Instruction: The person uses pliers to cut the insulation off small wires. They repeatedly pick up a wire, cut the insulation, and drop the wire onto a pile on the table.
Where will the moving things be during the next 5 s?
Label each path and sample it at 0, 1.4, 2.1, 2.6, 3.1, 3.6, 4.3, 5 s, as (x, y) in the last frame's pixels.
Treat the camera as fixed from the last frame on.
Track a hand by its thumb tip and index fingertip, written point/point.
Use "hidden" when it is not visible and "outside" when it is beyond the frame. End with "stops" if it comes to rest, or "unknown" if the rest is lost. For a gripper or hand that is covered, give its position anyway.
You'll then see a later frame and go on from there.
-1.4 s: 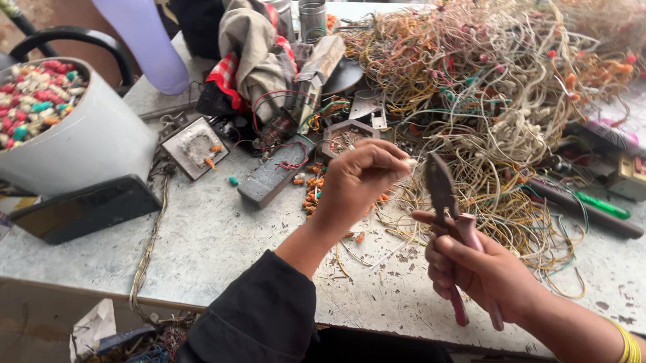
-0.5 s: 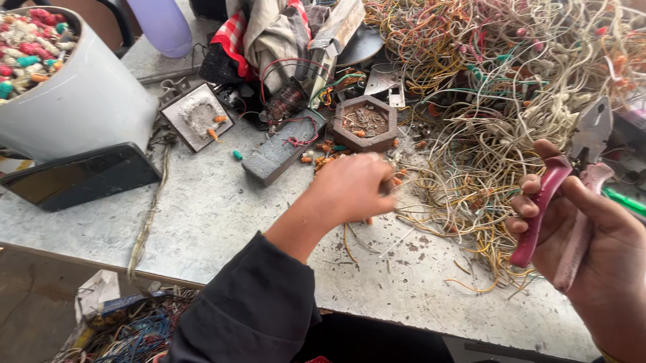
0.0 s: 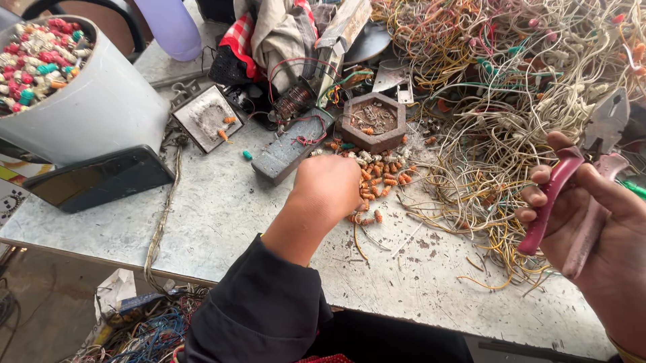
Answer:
red-handled pliers: (587, 176) (572, 180) (499, 192) (546, 173) (616, 159) (611, 160) (615, 152) outside
left hand: (354, 201)/(344, 190) (439, 189)/(439, 176) (437, 184)/(447, 163) (431, 177)/(441, 159) (472, 227)/(465, 218) (412, 169)/(415, 164) (411, 187)/(386, 167) (515, 204)/(504, 191)
right hand: (587, 167)/(555, 145) (568, 182)/(542, 154) (495, 189)/(475, 162) (542, 165)/(523, 145) (619, 149)/(587, 124) (616, 152)/(585, 126) (620, 147)/(596, 121) outside/(619, 117)

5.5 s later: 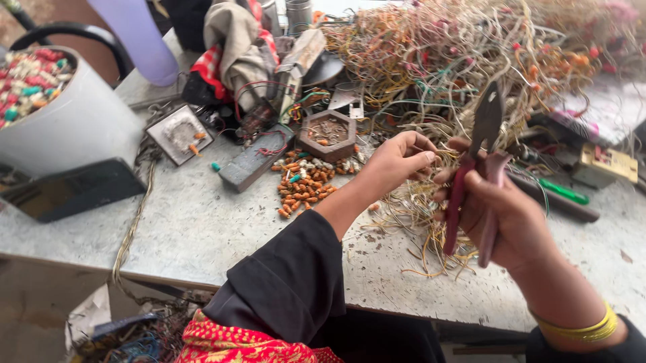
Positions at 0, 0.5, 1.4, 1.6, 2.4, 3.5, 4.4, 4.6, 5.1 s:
red-handled pliers: (479, 171) (436, 188) (427, 196) (428, 196) (427, 197) (434, 193) (439, 197) (442, 201) (523, 175)
thin wire with orange cap: (437, 156) (406, 129) (405, 121) (407, 119) (415, 124) (431, 139) (444, 148) (447, 151) hidden
left hand: (436, 155)/(437, 151) (401, 132)/(403, 122) (399, 124)/(399, 112) (401, 123)/(400, 113) (409, 131)/(410, 119) (422, 149)/(428, 135) (430, 151)/(443, 141) (431, 153)/(444, 143) (357, 146)/(361, 131)
right hand: (472, 175)/(452, 144) (429, 187)/(422, 166) (427, 203)/(410, 192) (428, 202)/(414, 195) (427, 208)/(416, 188) (443, 203)/(420, 174) (439, 199)/(423, 185) (431, 201)/(408, 190) (522, 173)/(498, 138)

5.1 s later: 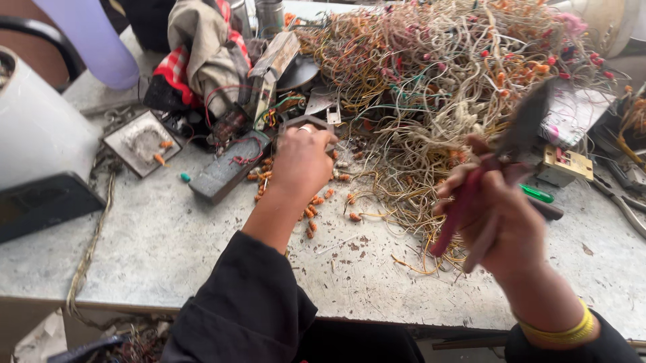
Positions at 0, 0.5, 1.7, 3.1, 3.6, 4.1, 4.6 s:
red-handled pliers: (495, 176) (559, 164) (507, 167) (460, 173) (440, 189) (422, 197) (430, 195)
thin wire with orange cap: hidden hidden (433, 130) (421, 155) (389, 119) (418, 127) (433, 146)
left hand: (332, 152)/(335, 137) (410, 175)/(418, 166) (423, 115)/(424, 115) (416, 157)/(414, 142) (392, 125)/(390, 112) (414, 135)/(416, 123) (429, 152)/(435, 141)
right hand: (494, 175)/(469, 141) (591, 145)/(537, 128) (515, 149)/(473, 142) (460, 159)/(434, 156) (443, 182)/(411, 174) (426, 195)/(401, 188) (435, 191)/(407, 179)

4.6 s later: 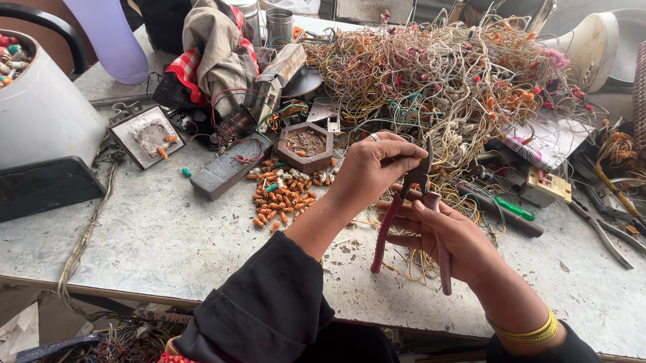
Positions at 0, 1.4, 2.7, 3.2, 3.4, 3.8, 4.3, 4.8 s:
red-handled pliers: (416, 205) (481, 180) (446, 193) (439, 197) (440, 198) (452, 192) (420, 207) (403, 217)
thin wire with orange cap: hidden hidden (405, 160) (412, 170) (412, 167) (413, 166) (397, 144) (402, 153)
left hand: (417, 164)/(423, 154) (362, 144)/(376, 136) (406, 165)/(406, 156) (408, 168)/(414, 163) (405, 166)/(409, 161) (408, 165)/(410, 159) (394, 147)/(391, 141) (395, 152)/(401, 147)
right hand: (420, 201)/(395, 189) (495, 172)/(455, 160) (449, 189)/(423, 173) (442, 190)/(417, 178) (439, 191)/(419, 180) (451, 186)/(428, 170) (421, 202)/(397, 190) (406, 208)/(380, 204)

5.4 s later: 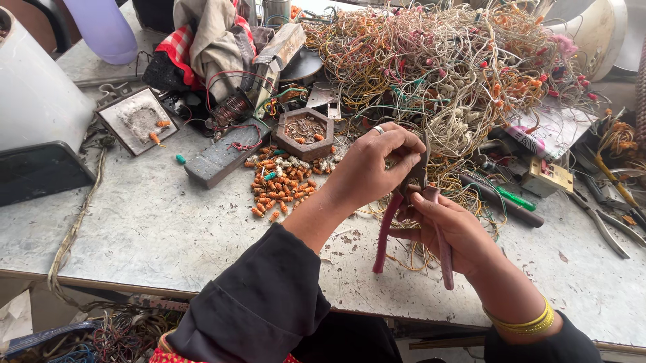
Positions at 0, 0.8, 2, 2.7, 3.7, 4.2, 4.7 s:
red-handled pliers: (414, 202) (419, 200) (455, 189) (540, 176) (459, 189) (403, 203) (405, 207)
thin wire with orange cap: hidden hidden hidden hidden (412, 153) (395, 135) (413, 151)
left hand: (412, 155)/(418, 149) (414, 154)/(424, 146) (335, 123)/(336, 122) (433, 174)/(458, 161) (414, 164)/(416, 147) (392, 138)/(398, 125) (408, 153)/(415, 141)
right hand: (420, 193)/(401, 191) (423, 195)/(393, 187) (452, 177)/(438, 172) (569, 153)/(529, 143) (467, 173)/(437, 159) (407, 201)/(385, 192) (408, 199)/(385, 188)

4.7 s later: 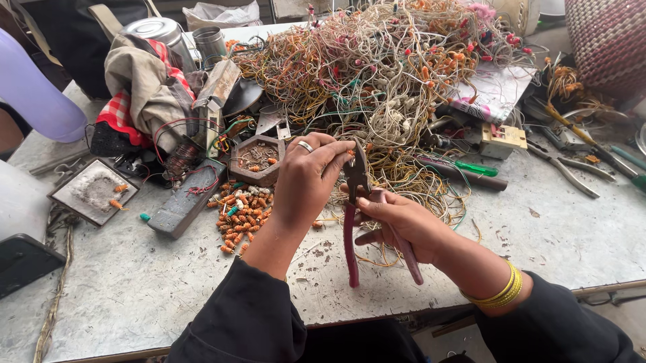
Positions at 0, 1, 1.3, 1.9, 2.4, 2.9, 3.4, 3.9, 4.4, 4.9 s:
red-handled pliers: (365, 205) (377, 201) (379, 200) (440, 163) (434, 165) (380, 200) (381, 200) (383, 197) (392, 197) (439, 164)
thin wire with orange cap: hidden hidden hidden hidden hidden (357, 134) (369, 148) (371, 155) (374, 148) hidden
left hand: (348, 155)/(351, 142) (355, 157)/(355, 149) (359, 156)/(357, 150) (258, 167)/(255, 163) (376, 149)/(378, 142) (356, 134)/(349, 128) (367, 151)/(365, 142) (372, 158)/(368, 151) (375, 152)/(371, 144) (293, 155)/(293, 147)
right hand: (364, 197)/(345, 191) (369, 193)/(352, 183) (361, 197)/(348, 195) (444, 141)/(409, 138) (443, 139)/(403, 140) (379, 188)/(357, 188) (379, 188)/(361, 187) (381, 187)/(368, 190) (380, 190)/(362, 182) (442, 142)/(417, 141)

